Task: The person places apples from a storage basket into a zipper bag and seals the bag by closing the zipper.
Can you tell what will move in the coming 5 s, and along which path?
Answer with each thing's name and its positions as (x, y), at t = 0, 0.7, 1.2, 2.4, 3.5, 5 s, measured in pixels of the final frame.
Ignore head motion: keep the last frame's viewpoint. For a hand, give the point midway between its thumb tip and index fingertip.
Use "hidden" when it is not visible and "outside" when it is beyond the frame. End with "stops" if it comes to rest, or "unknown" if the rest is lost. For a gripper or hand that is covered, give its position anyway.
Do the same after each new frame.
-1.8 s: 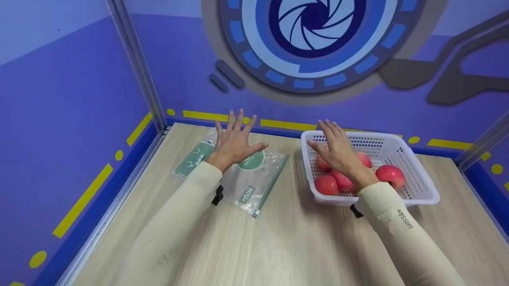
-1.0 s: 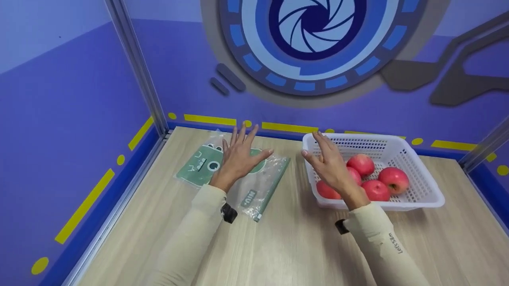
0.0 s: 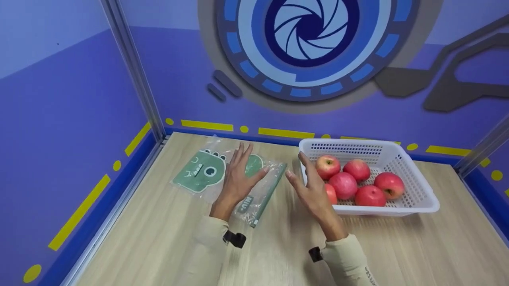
clear zipper bag with green print: (221, 180) (221, 180) (221, 180) (221, 180) (240, 171) (241, 169)
left hand: (262, 159) (263, 166) (264, 168) (268, 193) (263, 199) (268, 189)
right hand: (296, 166) (292, 171) (289, 172) (280, 192) stops

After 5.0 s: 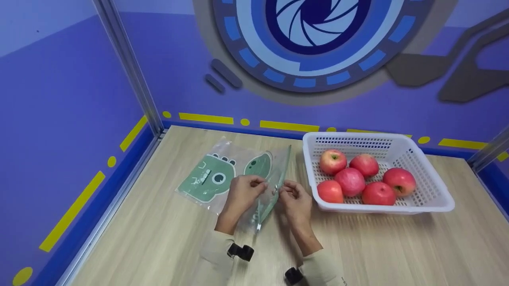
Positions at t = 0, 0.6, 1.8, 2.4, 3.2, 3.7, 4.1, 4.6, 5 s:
clear zipper bag with green print: (235, 175) (248, 175) (235, 171) (236, 174) (242, 175) stops
left hand: (270, 186) (253, 170) (218, 159) (220, 161) (239, 163) (242, 164) stops
right hand: (285, 189) (290, 187) (290, 188) (289, 189) (290, 183) (330, 173) (350, 165) (351, 172) (349, 177)

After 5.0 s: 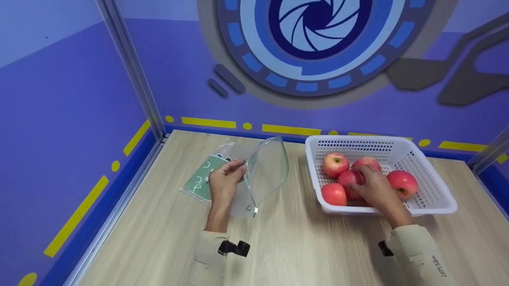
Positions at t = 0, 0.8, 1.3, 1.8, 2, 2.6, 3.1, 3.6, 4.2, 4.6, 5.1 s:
pinkish-red apple: (349, 184) (350, 181) (352, 173) (350, 165) (339, 165) (321, 166) (311, 165) (294, 168) (281, 179) (266, 186) (258, 179)
left hand: (247, 166) (247, 166) (248, 166) (249, 165) (249, 165) (249, 165) (251, 165) (255, 166) (261, 167) (257, 166) (246, 161)
right hand: (352, 180) (351, 180) (356, 172) (356, 164) (346, 165) (330, 166) (319, 166) (303, 169) (290, 176) (293, 175) (291, 182)

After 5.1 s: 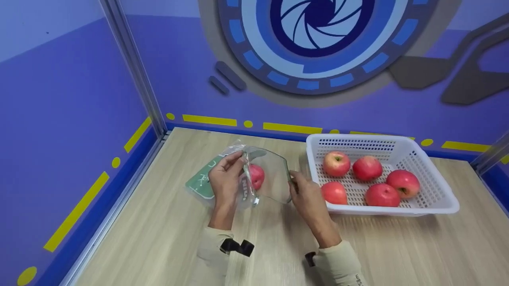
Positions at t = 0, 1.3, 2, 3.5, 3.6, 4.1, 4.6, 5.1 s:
orange-red apple: (334, 194) (334, 194) (334, 194) (334, 192) (334, 192) (334, 176) (334, 163) (327, 160)
right hand: (291, 180) (318, 169) (338, 178) (335, 192) (334, 191) (339, 176) (341, 165) (337, 162)

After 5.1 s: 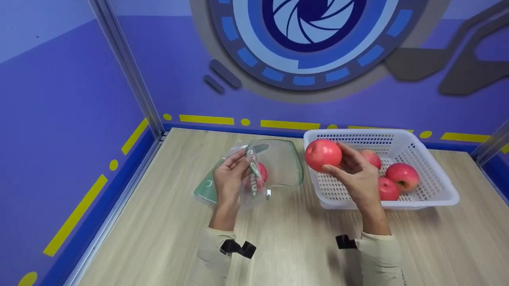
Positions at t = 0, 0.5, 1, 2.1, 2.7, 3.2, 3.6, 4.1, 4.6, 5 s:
clear zipper bag with green print: (254, 172) (254, 173) (254, 172) (250, 178) (251, 175) (260, 166) (254, 159) (259, 161) (272, 163) (274, 164)
pinkish-red apple: (258, 175) (258, 175) (258, 175) (258, 175) (258, 175) (252, 163) (240, 159) (248, 159) (250, 171) hidden
orange-red apple: (323, 156) (301, 161) (286, 169) (257, 192) (257, 189) (254, 185) (242, 182) (244, 181) (249, 182) (250, 180)
left hand: (250, 158) (250, 158) (249, 157) (240, 155) (239, 153) (233, 149) (226, 145) (234, 147) (251, 151) (255, 152)
right hand: (334, 158) (310, 163) (291, 171) (291, 185) (293, 183) (302, 149) (299, 121) (303, 127) (316, 140) (331, 146)

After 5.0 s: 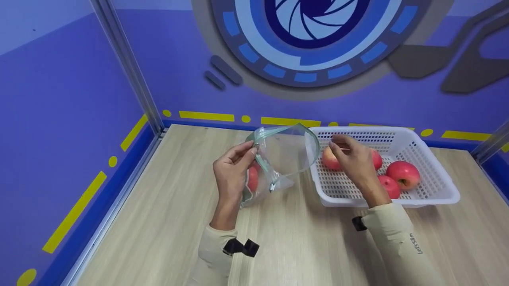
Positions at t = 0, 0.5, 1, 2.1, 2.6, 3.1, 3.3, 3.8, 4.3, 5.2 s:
red and yellow apple: (331, 158) (331, 158) (331, 158) (333, 161) (329, 163) (329, 160) (330, 154) (330, 150) (323, 147) (331, 146)
right hand: (333, 144) (339, 147) (339, 149) (335, 159) (333, 162) (334, 158) (336, 153) (339, 149) (334, 146) (337, 149)

